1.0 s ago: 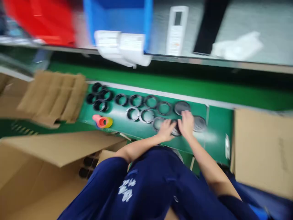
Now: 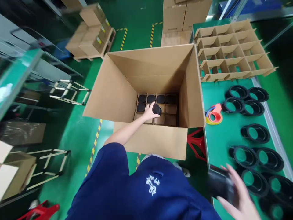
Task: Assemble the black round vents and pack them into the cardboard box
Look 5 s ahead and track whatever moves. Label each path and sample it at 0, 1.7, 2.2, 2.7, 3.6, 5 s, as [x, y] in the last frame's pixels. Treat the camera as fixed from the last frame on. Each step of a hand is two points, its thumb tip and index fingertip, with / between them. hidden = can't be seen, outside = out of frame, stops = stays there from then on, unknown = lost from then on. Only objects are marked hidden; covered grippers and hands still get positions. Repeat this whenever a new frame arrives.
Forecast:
black round vent: [223, 185] [168, 109] [168, 109] [168, 109] [168, 109] hidden
black round vent: outside outside outside [221, 208] [138, 118] hidden
left hand: [160, 118]/[155, 104] [165, 113]/[161, 112] [185, 143]/[183, 134] [205, 215]/[229, 205] [141, 123]/[141, 114] [234, 205]/[244, 191]
right hand: [200, 174]/[208, 150] [164, 128]/[160, 129] unknown

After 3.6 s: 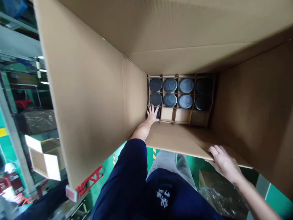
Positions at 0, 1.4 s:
left hand: [159, 121]/[157, 107] outside
right hand: [209, 156]/[210, 155] outside

